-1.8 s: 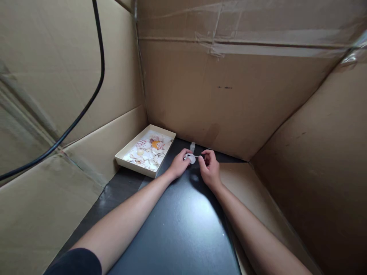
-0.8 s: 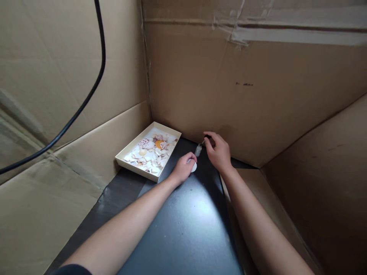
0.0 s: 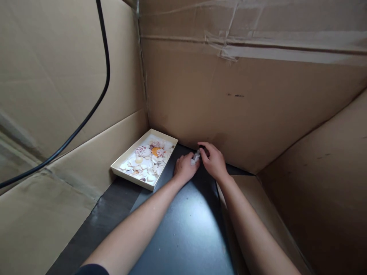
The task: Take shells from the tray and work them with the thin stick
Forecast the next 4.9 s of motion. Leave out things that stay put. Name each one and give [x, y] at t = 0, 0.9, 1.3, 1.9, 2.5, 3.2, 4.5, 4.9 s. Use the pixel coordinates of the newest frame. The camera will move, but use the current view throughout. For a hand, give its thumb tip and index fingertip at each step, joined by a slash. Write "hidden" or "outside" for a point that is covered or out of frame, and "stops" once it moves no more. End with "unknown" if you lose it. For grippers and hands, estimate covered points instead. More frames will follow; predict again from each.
left hand: [198, 161]/[195, 160] [199, 159]/[194, 158] [196, 158]/[192, 157] [191, 158]/[191, 154] [196, 158]/[194, 156] stops
right hand: [202, 149]/[197, 144] [202, 148]/[200, 144] [200, 149]/[201, 147] [201, 149]/[204, 149] [205, 148]/[206, 145] [205, 149]/[201, 143] [203, 150]/[200, 146] [201, 149]/[204, 151]

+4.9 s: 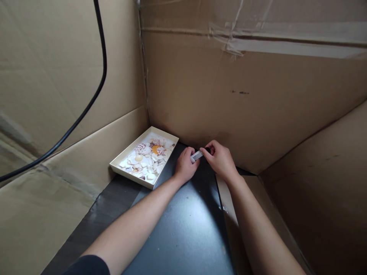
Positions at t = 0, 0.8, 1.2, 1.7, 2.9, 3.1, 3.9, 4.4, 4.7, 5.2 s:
right hand: [202, 148]/[206, 150] [205, 148]/[204, 148] [208, 151]/[205, 146] [206, 148]/[205, 146] [202, 149]/[203, 146] [201, 148]/[205, 149] [203, 146]/[206, 146] [207, 145]/[207, 144] stops

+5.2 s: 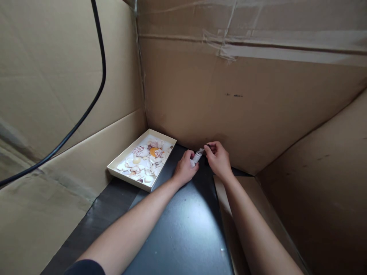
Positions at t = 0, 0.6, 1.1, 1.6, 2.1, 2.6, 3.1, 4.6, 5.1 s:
thin brush stick with black cap: [206, 147] [207, 146] [208, 147] [208, 147] [207, 146] [207, 147] [209, 147] [208, 173] [204, 174]
left hand: [196, 163]/[195, 158] [194, 158]/[195, 153] [193, 159]/[193, 155] [195, 160]/[196, 157] [198, 160]/[197, 157] [197, 161]/[198, 159] [196, 165]/[194, 161] [191, 178]/[193, 167] [195, 175]/[192, 166]
right hand: [205, 145]/[207, 145] [206, 144]/[208, 145] [207, 143]/[209, 145] [208, 143]/[210, 145] [208, 143]/[209, 144] [206, 144]/[208, 144] [213, 141]/[213, 144] [213, 174]/[213, 173] [209, 175]/[210, 172]

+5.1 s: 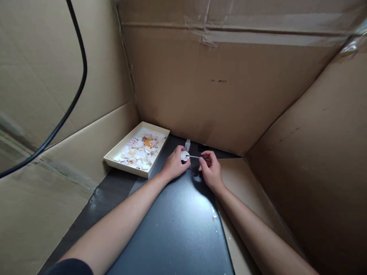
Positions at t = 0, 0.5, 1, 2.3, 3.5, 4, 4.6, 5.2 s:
thin brush stick with black cap: [196, 157] [198, 156] [191, 153] stops
right hand: [200, 157]/[202, 155] [199, 158]/[201, 154] [194, 152]/[195, 150] [190, 154]/[189, 149] stops

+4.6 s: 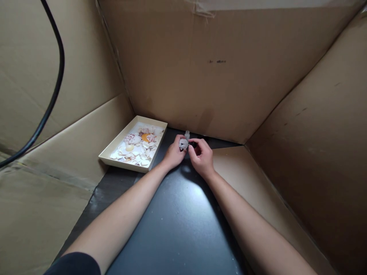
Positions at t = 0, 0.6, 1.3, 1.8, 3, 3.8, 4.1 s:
right hand: [191, 146]/[189, 141] [190, 147]/[187, 142] [191, 146]/[193, 142] [192, 146]/[194, 142] [193, 145]/[196, 141] stops

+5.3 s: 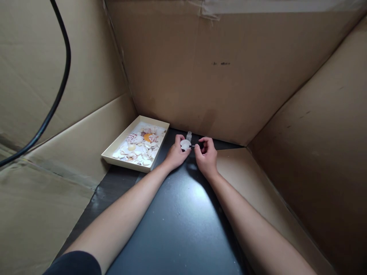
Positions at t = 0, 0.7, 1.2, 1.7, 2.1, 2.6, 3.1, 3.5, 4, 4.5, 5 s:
right hand: [197, 146]/[200, 142] [202, 143]/[200, 142] [204, 142]/[202, 142] [196, 146]/[195, 144] stops

